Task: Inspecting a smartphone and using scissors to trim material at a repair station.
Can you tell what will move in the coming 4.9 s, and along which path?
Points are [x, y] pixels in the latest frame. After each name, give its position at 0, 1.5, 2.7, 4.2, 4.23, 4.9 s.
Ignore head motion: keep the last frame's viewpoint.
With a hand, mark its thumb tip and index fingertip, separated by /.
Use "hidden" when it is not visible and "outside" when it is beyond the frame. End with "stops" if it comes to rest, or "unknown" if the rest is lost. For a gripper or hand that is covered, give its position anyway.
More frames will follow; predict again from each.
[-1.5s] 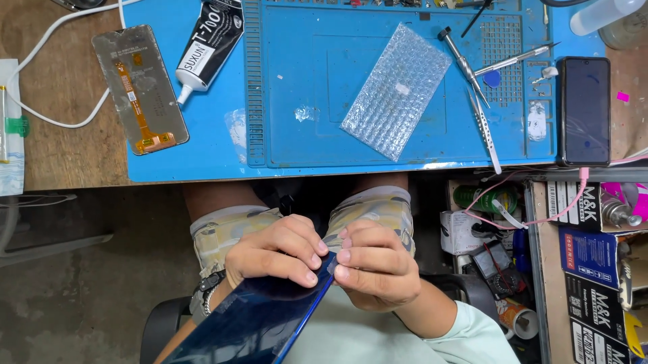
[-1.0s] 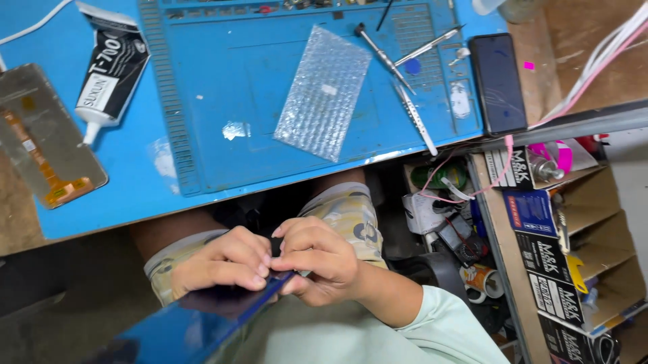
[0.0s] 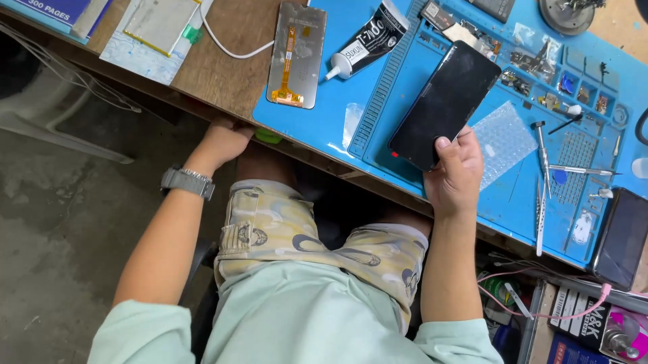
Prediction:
blue smartphone: [444, 105] [437, 109] [437, 114] [392, 155] [377, 167] [348, 248]
left hand: [257, 127]/[252, 119] [269, 128]/[268, 130] [256, 120]/[266, 139] [315, 201]/[311, 179] [318, 200]/[314, 174] [349, 264]/[364, 195]
right hand: [439, 133]/[447, 124] [436, 142]/[443, 132] [437, 140]/[443, 129] [403, 186]/[408, 170] [396, 193]/[399, 177] [359, 238]/[376, 192]

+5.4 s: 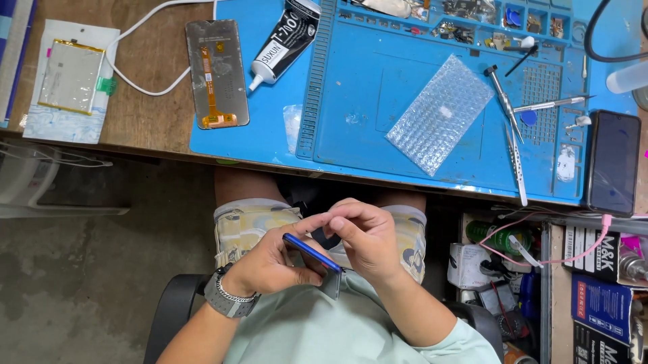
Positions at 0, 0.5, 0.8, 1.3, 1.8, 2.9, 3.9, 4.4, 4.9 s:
blue smartphone: [316, 265] [304, 252] [304, 243] [299, 240] [298, 239] [305, 256] [305, 272] [290, 277] [315, 261]
small piece of clear tape: hidden [347, 226] [337, 240] [335, 236] [335, 236] [338, 241] [312, 277] [290, 289] hidden
left hand: [324, 287]/[332, 215] [316, 245]/[315, 219] [318, 238]/[315, 222] [333, 232]/[310, 222] [330, 231]/[307, 223] [337, 246]/[320, 231] [308, 291]/[307, 254] [270, 294]/[288, 261] [316, 309]/[324, 295]
right hand: [333, 220]/[329, 212] [360, 234]/[363, 233] [345, 239]/[347, 241] [343, 238]/[344, 238] [342, 238]/[343, 238] [341, 245]/[343, 240] [318, 276]/[321, 273] [329, 266]/[330, 228] [360, 300]/[355, 293]

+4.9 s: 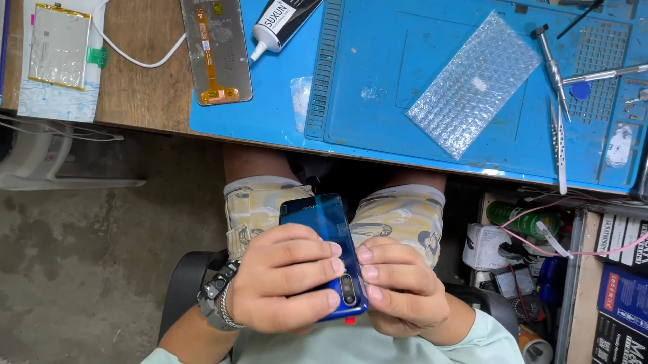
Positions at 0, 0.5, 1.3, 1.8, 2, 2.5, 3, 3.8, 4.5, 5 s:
blue smartphone: [324, 257] [323, 269] [319, 274] [323, 276] [325, 275] [324, 271] [320, 270] [315, 264] [325, 232] [337, 236]
left hand: [323, 315]/[332, 297] [357, 338]/[333, 313] [333, 324]/[335, 317] [338, 326]/[338, 316] [337, 320]/[339, 313] [341, 324]/[334, 307] [349, 335]/[330, 306] [344, 328]/[327, 300] [327, 211]/[328, 193] [343, 230]/[345, 211]
right hand: [373, 298]/[368, 292] [366, 311]/[368, 308] [379, 318]/[365, 333] [376, 321]/[361, 313] [378, 314]/[366, 321] [373, 311]/[360, 315] [361, 311]/[352, 313] [363, 307]/[343, 291] [332, 259]/[333, 255] [338, 252]/[339, 247]

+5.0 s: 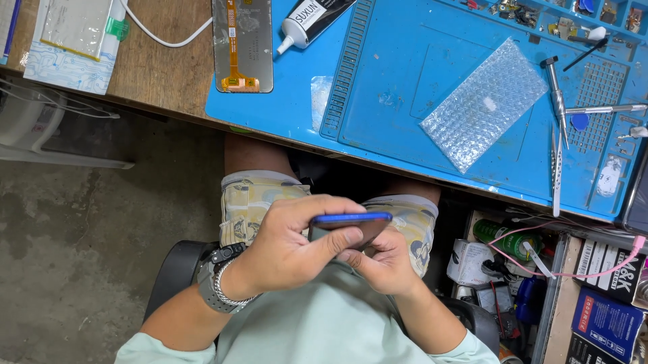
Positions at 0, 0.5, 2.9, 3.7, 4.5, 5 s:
blue smartphone: [344, 235] [338, 214] [296, 232] [312, 247] [301, 247] [298, 245]
left hand: [357, 228]/[360, 209] [330, 179]/[332, 177] [297, 220]/[310, 212] [311, 244]/[321, 236] [309, 238]/[320, 230] [307, 237]/[321, 228]
right hand: [340, 251]/[340, 247] [364, 250]/[347, 243] unknown

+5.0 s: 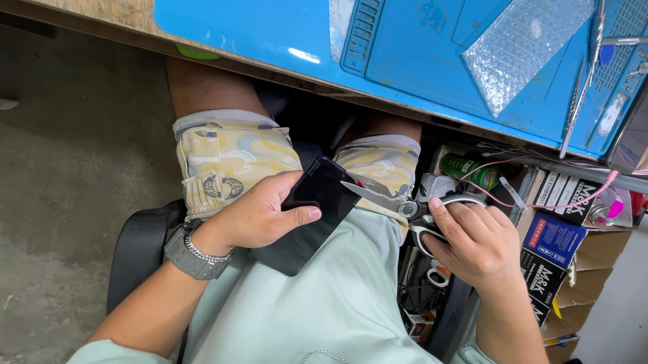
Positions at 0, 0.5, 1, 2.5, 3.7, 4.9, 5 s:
blue smartphone: [307, 215] [304, 216] [304, 218] [303, 193] [306, 191] [309, 204] [308, 209]
left hand: [319, 205]/[332, 191] [316, 206]/[331, 191] [317, 206]/[332, 188] [308, 181]/[309, 165] [294, 171]/[304, 153] [308, 250]/[314, 148] [304, 265]/[323, 150]
right hand: [429, 225]/[431, 204] [427, 226]/[430, 205] [429, 226]/[431, 207] [564, 339]/[569, 342] [353, 191]/[309, 201] [306, 240]/[322, 179] [302, 248]/[331, 180]

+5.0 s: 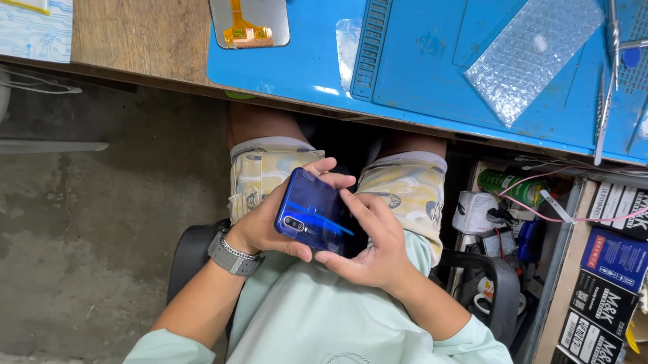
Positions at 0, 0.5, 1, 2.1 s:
blue smartphone: [321, 214] [324, 215] [350, 209] [348, 216]
left hand: [314, 263]/[332, 161] [310, 268]/[336, 167] [321, 201]/[318, 139] [319, 205]/[321, 143]
right hand: [318, 253]/[343, 189] [321, 253]/[344, 191] [381, 191]/[324, 224] [379, 199]/[327, 221]

